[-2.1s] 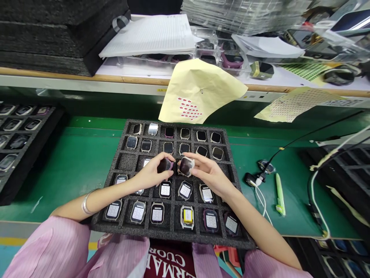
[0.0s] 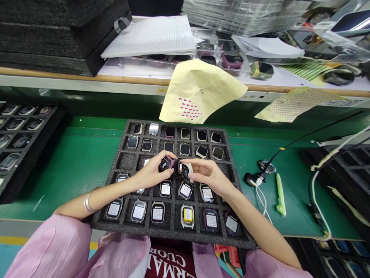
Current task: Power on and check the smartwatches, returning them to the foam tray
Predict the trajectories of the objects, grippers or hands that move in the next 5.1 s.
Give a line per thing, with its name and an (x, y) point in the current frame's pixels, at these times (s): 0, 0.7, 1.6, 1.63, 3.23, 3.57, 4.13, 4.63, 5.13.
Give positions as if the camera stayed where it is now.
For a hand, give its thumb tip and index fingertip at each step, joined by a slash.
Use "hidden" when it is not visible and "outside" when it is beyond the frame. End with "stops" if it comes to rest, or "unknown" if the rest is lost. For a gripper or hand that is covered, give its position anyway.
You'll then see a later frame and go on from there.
silver smartwatch: (186, 171) (185, 168) (191, 165) (191, 165) (187, 172) stops
left hand: (170, 169)/(175, 160) (176, 168)/(177, 153) (172, 170)/(177, 158) (172, 170)/(177, 158) (170, 169)/(172, 160) unknown
right hand: (188, 175)/(181, 162) (191, 168)/(181, 154) (193, 163)/(186, 152) (192, 164)/(186, 152) (190, 175)/(181, 161) (188, 177)/(181, 161) stops

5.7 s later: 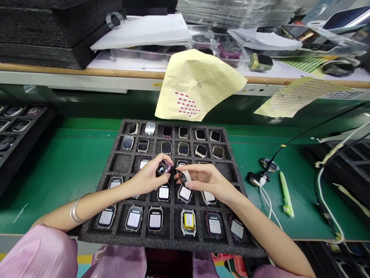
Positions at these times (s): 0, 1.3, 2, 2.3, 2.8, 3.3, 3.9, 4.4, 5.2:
silver smartwatch: (184, 178) (192, 165) (185, 171) (185, 176) (184, 177) (186, 175) (185, 175) (185, 174) (186, 168)
left hand: (167, 174)/(171, 165) (166, 164)/(171, 155) (170, 174)/(169, 160) (167, 176)/(171, 168) (167, 176)/(171, 167) (167, 177)/(171, 169) (167, 175)/(172, 165) (164, 173)/(169, 165) (171, 174)/(173, 155)
right hand: (186, 185)/(176, 168) (194, 159)/(183, 150) (188, 173)/(179, 157) (186, 183)/(178, 166) (186, 185)/(178, 167) (186, 183)/(180, 164) (184, 183)/(179, 164) (184, 183)/(179, 165) (190, 168)/(181, 155)

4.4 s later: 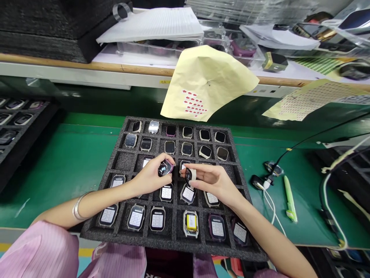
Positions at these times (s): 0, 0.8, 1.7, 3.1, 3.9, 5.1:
purple smartwatch: (165, 168) (170, 167) (171, 168) (170, 169) (123, 163) (123, 163)
silver smartwatch: (190, 176) (191, 170) (195, 175) (199, 175) (228, 206) (228, 206)
black foam tray of watches: (177, 176) (177, 176) (177, 176) (177, 176) (175, 173) (166, 198)
silver smartwatch: (131, 141) (131, 141) (131, 141) (131, 141) (131, 141) (121, 158)
silver smartwatch: (223, 154) (223, 154) (223, 154) (223, 154) (223, 154) (229, 173)
left hand: (168, 174)/(173, 165) (175, 175)/(177, 156) (167, 175)/(178, 159) (177, 173)/(179, 160) (128, 170)/(124, 143) (126, 156)/(127, 156)
right hand: (189, 185)/(184, 166) (196, 170)/(186, 156) (196, 171)/(187, 154) (195, 182)/(189, 154) (223, 180)/(220, 159) (227, 170)/(226, 168)

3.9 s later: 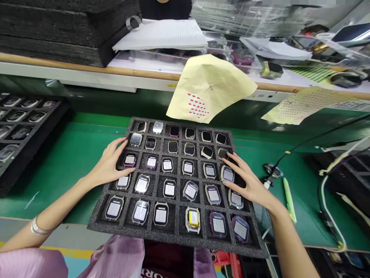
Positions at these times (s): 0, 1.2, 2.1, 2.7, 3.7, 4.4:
black foam tray of watches: (178, 171) (171, 193) (174, 191) stops
silver smartwatch: (136, 139) (130, 154) (164, 155) (165, 157) stops
silver smartwatch: (223, 154) (230, 171) (195, 158) (196, 163) (195, 164) (194, 166)
left hand: (134, 167)/(131, 141) (134, 153)/(134, 153) (173, 160)/(176, 148) (172, 163)/(176, 150) stops
right hand: (224, 179)/(222, 159) (228, 168)/(228, 166) (199, 157)/(191, 145) (199, 164)/(190, 150) (197, 164)/(189, 150) (196, 168)/(189, 154)

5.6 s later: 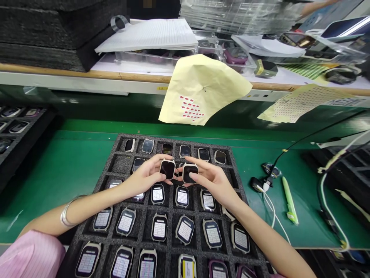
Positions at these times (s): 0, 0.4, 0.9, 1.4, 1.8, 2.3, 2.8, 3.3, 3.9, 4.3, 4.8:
silver smartwatch: (167, 169) (161, 169) (162, 172) (161, 171) (161, 173) (160, 171) (159, 171) (164, 170) stops
silver smartwatch: (190, 173) (184, 176) (184, 181) (186, 180) (186, 180) (187, 178) (189, 178) (185, 176) (190, 174) stops
left hand: (168, 176)/(174, 159) (170, 175)/(172, 161) (170, 178)/(173, 164) (167, 176)/(173, 165) (168, 179)/(175, 166) (168, 175)/(171, 163) (166, 175)/(170, 164) (173, 177)/(172, 159) (167, 174)/(175, 157) (169, 175)/(175, 161) (171, 170)/(172, 162)
right hand: (190, 174)/(184, 156) (189, 178)/(180, 159) (186, 191)/(178, 172) (188, 188)/(179, 172) (187, 188)/(179, 169) (188, 184)/(180, 168) (188, 185)/(181, 169) (190, 177)/(180, 161) (191, 173)/(184, 157) (189, 174)/(183, 159) (196, 168)/(185, 155)

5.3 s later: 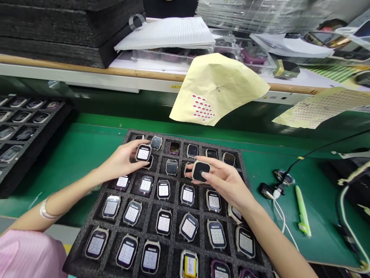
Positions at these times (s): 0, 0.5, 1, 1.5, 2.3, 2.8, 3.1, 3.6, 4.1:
silver smartwatch: (143, 153) (135, 155) (128, 158) stops
silver smartwatch: (201, 171) (194, 170) (199, 175) (197, 172) (195, 172) (195, 172) (195, 173) stops
silver smartwatch: (149, 163) (147, 162) (150, 162) (160, 161) (169, 166) (168, 168) stops
left hand: (150, 162)/(151, 143) (149, 157)/(145, 158) (152, 164)/(150, 161) (167, 154)/(167, 151) (174, 170)/(180, 158) (174, 173)/(184, 158) (175, 172)/(185, 159) (175, 173)/(184, 161) (173, 173)/(184, 163)
right hand: (202, 172)/(195, 154) (200, 173)/(191, 154) (200, 181)/(195, 163) (199, 177)/(193, 159) (197, 177)/(192, 159) (195, 178)/(190, 160) (195, 180)/(190, 162) (196, 177)/(191, 160) (198, 180)/(192, 163)

